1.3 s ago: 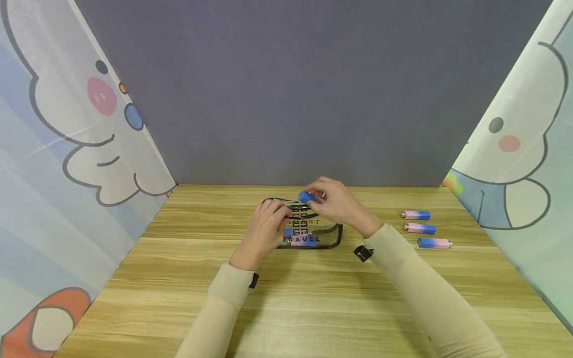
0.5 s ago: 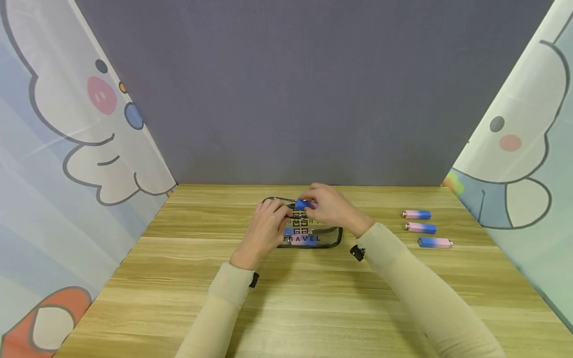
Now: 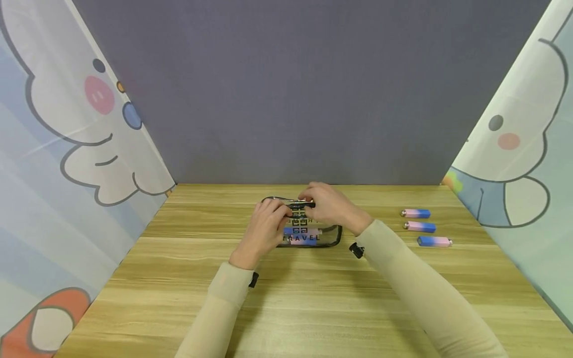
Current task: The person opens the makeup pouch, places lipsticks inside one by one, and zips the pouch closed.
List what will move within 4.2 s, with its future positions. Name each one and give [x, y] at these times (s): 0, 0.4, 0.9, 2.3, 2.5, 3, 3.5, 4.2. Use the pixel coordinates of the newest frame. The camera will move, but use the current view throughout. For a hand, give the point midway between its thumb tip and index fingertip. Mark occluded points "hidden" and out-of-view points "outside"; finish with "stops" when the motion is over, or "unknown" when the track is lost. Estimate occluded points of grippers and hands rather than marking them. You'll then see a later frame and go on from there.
right hand: [301, 206] [304, 205] [313, 205] [366, 211] [375, 214] [399, 222] [413, 230] [422, 242]

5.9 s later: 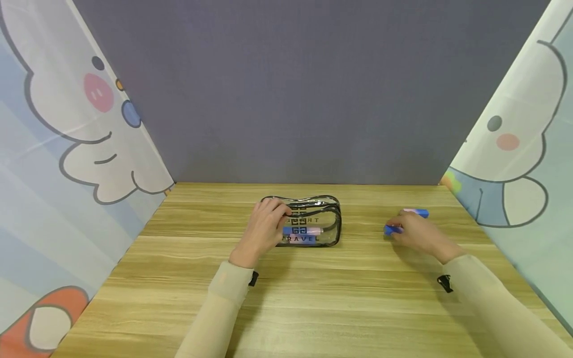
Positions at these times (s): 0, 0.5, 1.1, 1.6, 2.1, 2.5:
pink and blue lipstick: [398, 231] [389, 222] [381, 206] [373, 196] [364, 186] [354, 183]
right hand: [394, 234] [386, 224] [378, 207] [369, 196] [359, 187] [349, 183]

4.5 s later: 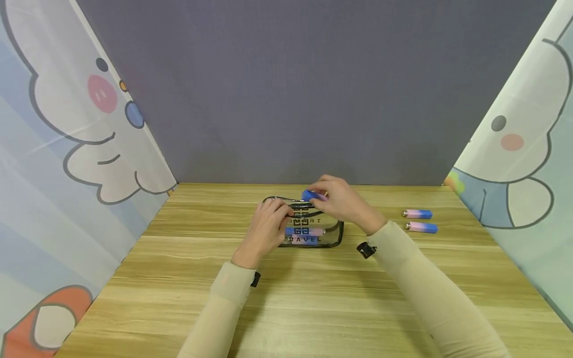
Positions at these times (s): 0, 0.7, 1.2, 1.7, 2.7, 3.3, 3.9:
pink and blue lipstick: [314, 197] [308, 203] [304, 229] [304, 229] hidden hidden hidden
right hand: [309, 197] [300, 205] [301, 205] [311, 203] [353, 206] [376, 209] [400, 214]

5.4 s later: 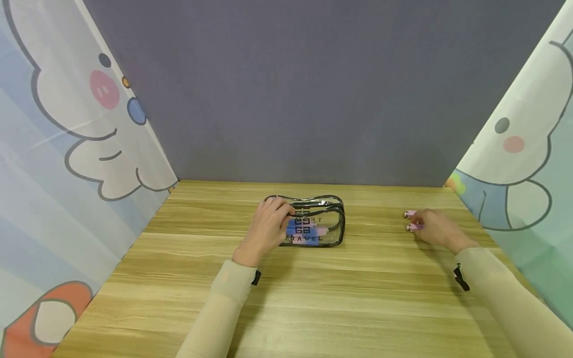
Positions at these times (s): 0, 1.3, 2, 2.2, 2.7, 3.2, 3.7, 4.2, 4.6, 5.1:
pink and blue lipstick: [422, 228] [400, 226] [383, 221] [379, 218] [370, 209] [361, 202] [353, 197] [343, 191] [334, 188] [324, 189]
right hand: [416, 231] [396, 231] [380, 224] [377, 221] [368, 212] [357, 204] [347, 198] [336, 193] [328, 190] [318, 191]

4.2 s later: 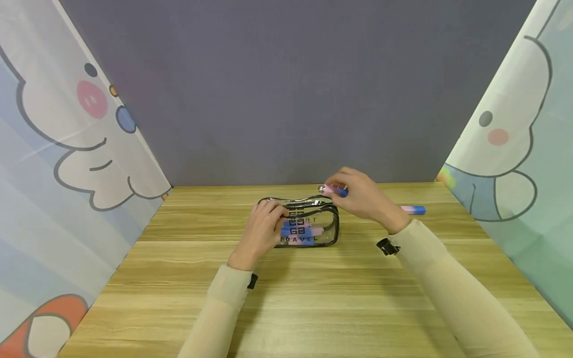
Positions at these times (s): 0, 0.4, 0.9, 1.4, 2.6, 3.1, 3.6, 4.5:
pink and blue lipstick: [334, 190] [325, 188] [315, 189] [312, 193] [306, 200] [303, 203] [302, 230] hidden
right hand: [328, 192] [320, 190] [310, 191] [305, 195] [300, 202] [300, 207] [305, 203] [333, 200]

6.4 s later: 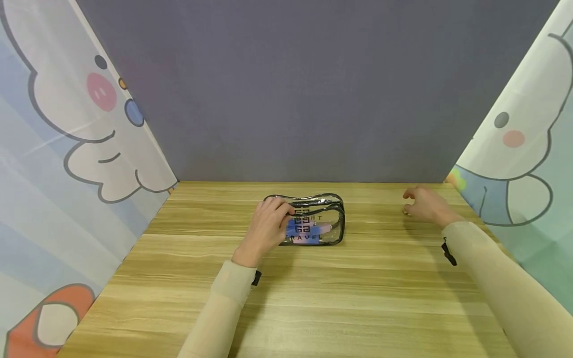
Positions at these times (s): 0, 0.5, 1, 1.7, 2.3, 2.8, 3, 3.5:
pink and blue lipstick: [417, 211] [418, 210] [418, 212] [403, 214] [383, 213] [371, 214] [367, 213] [362, 206]
right hand: [410, 203] [417, 210] [417, 216] [401, 219] [381, 217] [371, 219] [367, 218] [361, 210]

